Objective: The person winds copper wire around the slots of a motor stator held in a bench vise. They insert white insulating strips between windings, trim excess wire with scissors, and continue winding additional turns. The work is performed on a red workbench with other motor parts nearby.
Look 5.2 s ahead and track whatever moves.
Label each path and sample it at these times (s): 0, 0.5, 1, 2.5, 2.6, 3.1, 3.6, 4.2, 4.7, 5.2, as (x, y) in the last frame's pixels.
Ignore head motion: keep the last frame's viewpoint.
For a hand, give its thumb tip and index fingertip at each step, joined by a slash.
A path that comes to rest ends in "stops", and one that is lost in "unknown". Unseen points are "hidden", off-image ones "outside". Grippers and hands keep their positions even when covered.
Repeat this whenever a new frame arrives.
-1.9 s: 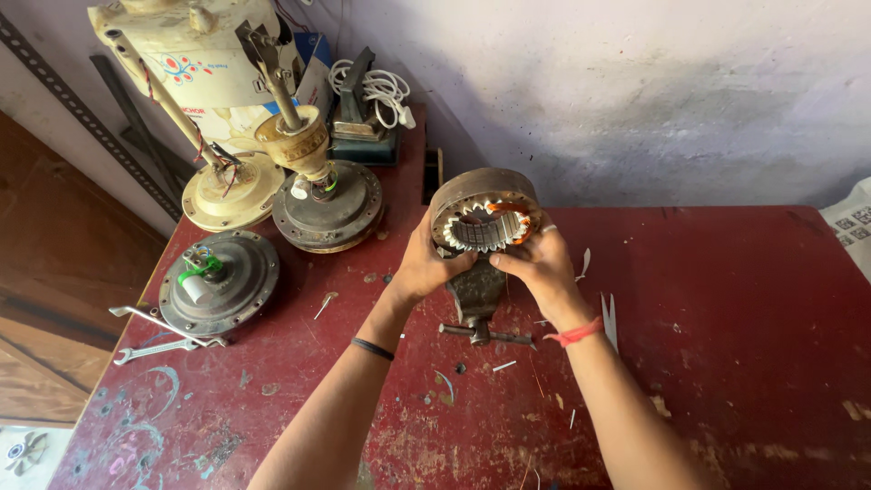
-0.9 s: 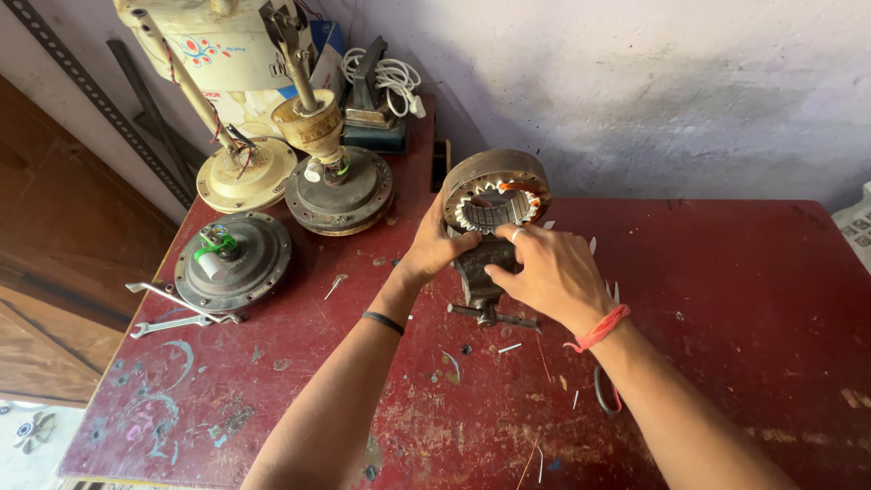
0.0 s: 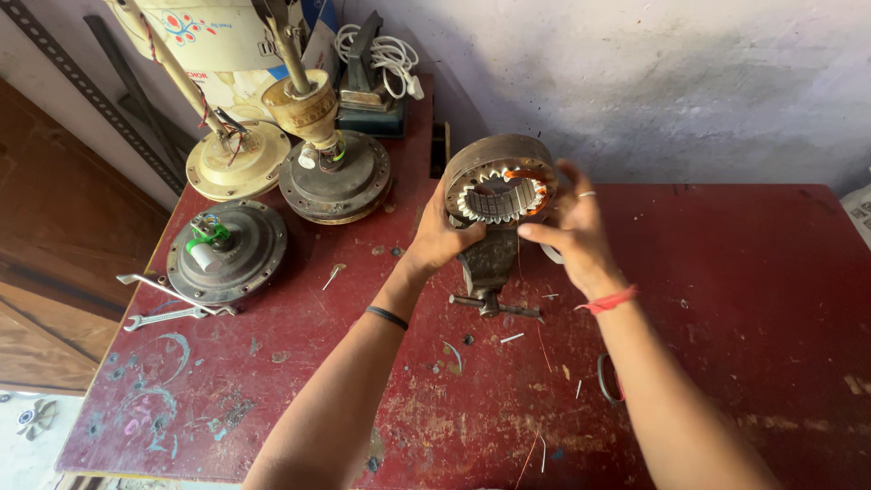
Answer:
curved white insulating paper strip: (553, 255) (553, 255) (553, 255) (335, 250) (329, 291) (335, 275) stops
thin copper wire: (540, 338) (540, 338) (540, 338) (540, 338) (540, 338) (517, 230) (524, 259) (513, 297) (515, 264) (501, 370)
left hand: (480, 228)/(478, 169) (486, 230)/(478, 167) (484, 230)/(478, 170) (348, 254)/(348, 266) (342, 258)/(327, 260) (500, 229)/(464, 158) (507, 229)/(482, 169) (501, 224)/(485, 179) (497, 222)/(480, 175) (498, 225)/(479, 175)
right hand: (523, 232)/(553, 165) (505, 226)/(514, 174) (509, 225)/(510, 182) (514, 298)/(517, 284) (522, 265)/(531, 253) (515, 225)/(523, 223) (530, 280)/(529, 279) (531, 308)/(548, 285) (517, 276)/(518, 281) (506, 429)/(517, 419)

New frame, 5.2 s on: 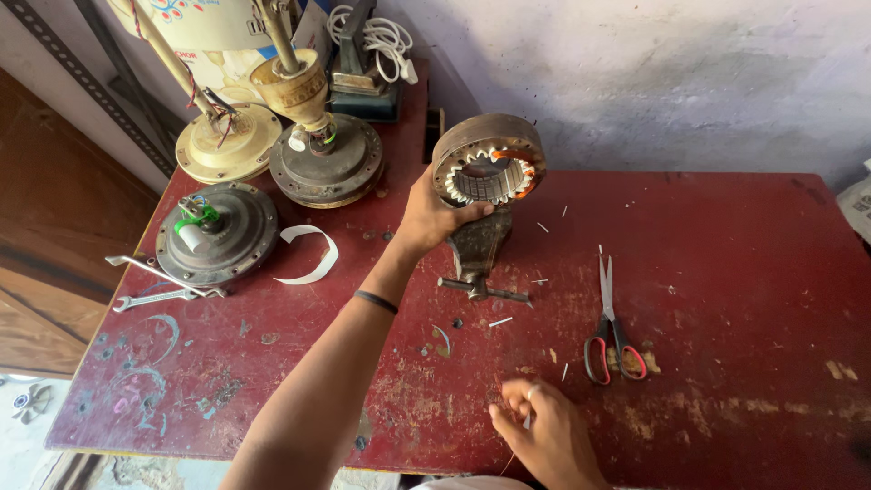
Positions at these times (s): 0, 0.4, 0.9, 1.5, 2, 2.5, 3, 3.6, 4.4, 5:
thin copper wire: (493, 354) (506, 393) (503, 233) (505, 299) (501, 255) (494, 331) (510, 265) (538, 267) (516, 349) (512, 349)
left hand: (490, 210)/(472, 161) (453, 210)/(418, 172) (471, 239)/(488, 204) (501, 242)/(500, 220) (500, 239)/(496, 220) (496, 236)/(496, 222) (497, 235)/(494, 220) (497, 235)/(492, 220) (490, 219)/(436, 195) (489, 217)/(473, 161)
right hand: (497, 412)/(509, 403) (480, 262)/(506, 241) (505, 243)/(508, 236) (492, 324)/(489, 319) (502, 257)/(503, 252) (497, 378)/(480, 393) (530, 282)/(508, 292) (539, 268)/(539, 260) (514, 215)/(524, 211) (511, 216)/(517, 207)

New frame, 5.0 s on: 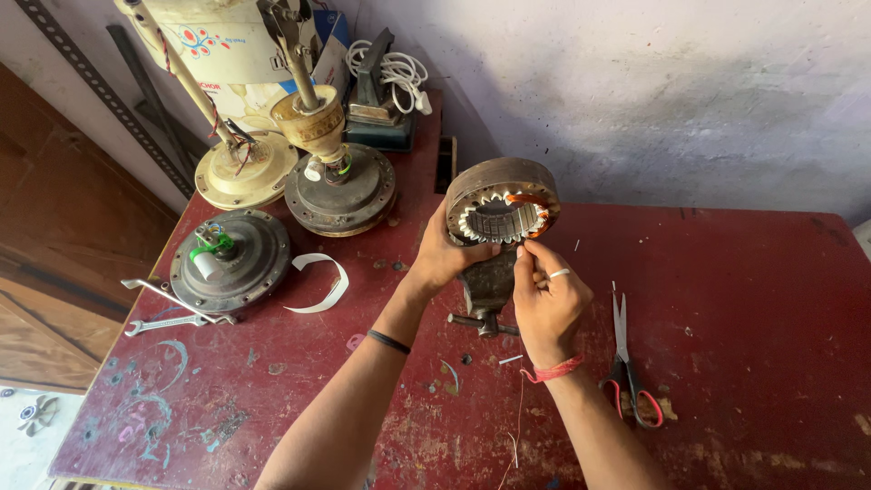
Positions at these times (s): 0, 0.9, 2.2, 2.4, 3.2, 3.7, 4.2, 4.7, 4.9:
thin copper wire: (521, 388) (504, 367) (505, 356) (485, 232) (501, 366) (511, 369) stops
left hand: (500, 250)/(485, 192) (497, 247)/(475, 191) (470, 250)/(495, 214) (479, 251)/(494, 210) (493, 254)/(491, 213) stops
right hand: (522, 250)/(528, 242) (533, 245)/(534, 233) (492, 254)/(495, 244) (487, 256)/(489, 243) (500, 261)/(504, 250) (509, 248)/(551, 208) (509, 240)/(535, 206) (501, 242)/(545, 201) (507, 243)/(552, 198)

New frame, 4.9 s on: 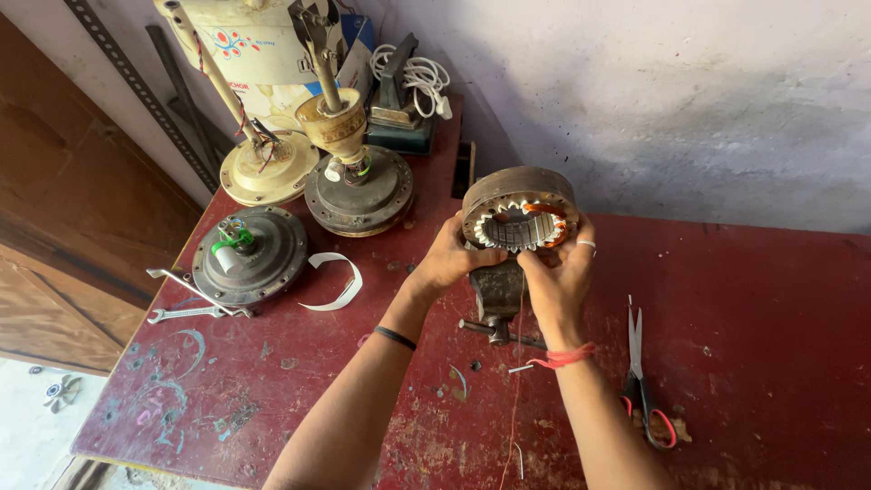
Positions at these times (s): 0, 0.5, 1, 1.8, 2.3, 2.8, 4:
thin copper wire: (520, 354) (516, 342) (552, 368) (530, 256) (535, 255) (541, 259) (566, 357)
left hand: (504, 257)/(504, 220) (502, 256)/(503, 218) (500, 255)/(499, 217) (510, 260)/(505, 217) (504, 257)/(504, 218) (503, 258)/(503, 211) (509, 258)/(504, 192)
right hand: (521, 248)/(569, 205) (513, 320)/(511, 314) (543, 238)/(541, 239) (522, 252)/(527, 253) (530, 253)/(528, 256) (535, 260)/(526, 264) (545, 251)/(578, 220)

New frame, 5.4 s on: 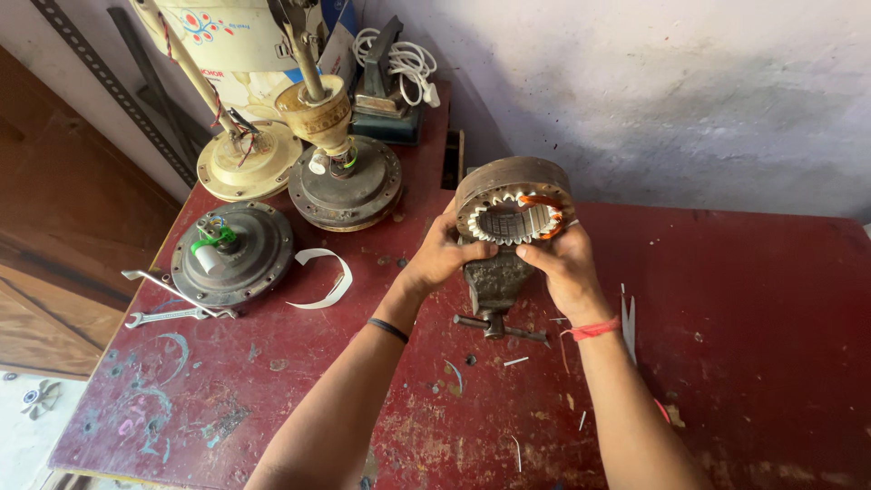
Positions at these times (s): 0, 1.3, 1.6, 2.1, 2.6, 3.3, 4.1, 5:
thin copper wire: (563, 351) (563, 351) (563, 351) (563, 351) (558, 328) (510, 298) (515, 291) (529, 294)
left hand: (495, 251)/(499, 215) (498, 244)/(492, 189) (497, 245)/(492, 199) (498, 245)/(492, 204) (496, 245)/(490, 203) (497, 252)/(498, 212) (498, 250)/(496, 203) (496, 251)/(503, 213)
right hand: (520, 250)/(530, 202) (519, 240)/(524, 203) (523, 245)/(524, 204) (521, 247)/(526, 199) (541, 263)/(579, 220) (560, 242)/(594, 186) (508, 275)/(519, 280) (534, 274)/(539, 279)

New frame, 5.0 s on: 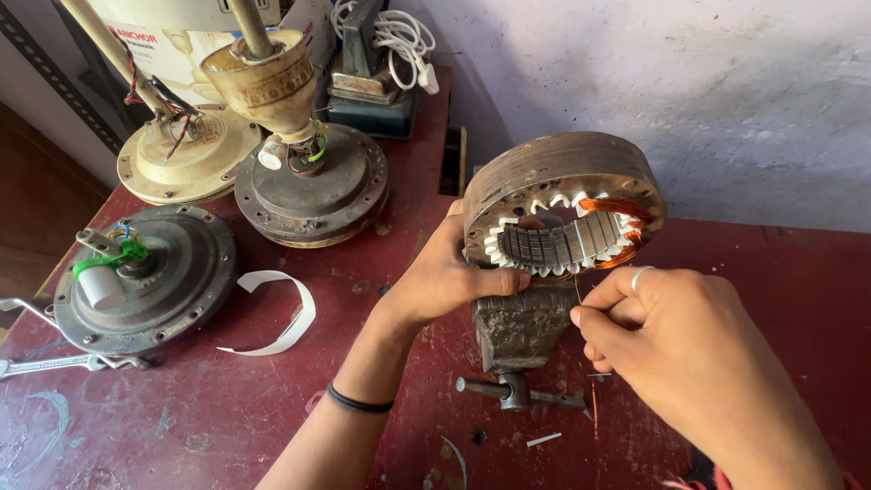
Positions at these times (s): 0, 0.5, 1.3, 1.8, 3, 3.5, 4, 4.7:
scissors with red and black handles: (702, 465) (702, 465) (702, 465) (702, 465) (702, 465) (686, 408) (719, 337) (775, 213)
thin copper wire: (591, 367) (579, 353) stops
left hand: (522, 284)/(532, 225) (524, 285)/(532, 222) (519, 281)/(523, 200) (523, 283)/(522, 181) (528, 285)/(530, 197) (528, 283)/(523, 190) (531, 285)/(529, 189) (534, 285)/(527, 195)
right hand: (583, 322)/(589, 329) (574, 278)/(608, 165) (563, 280)/(568, 198) (561, 271)/(574, 198) (669, 355)/(686, 317) (645, 322)/(652, 314) unknown

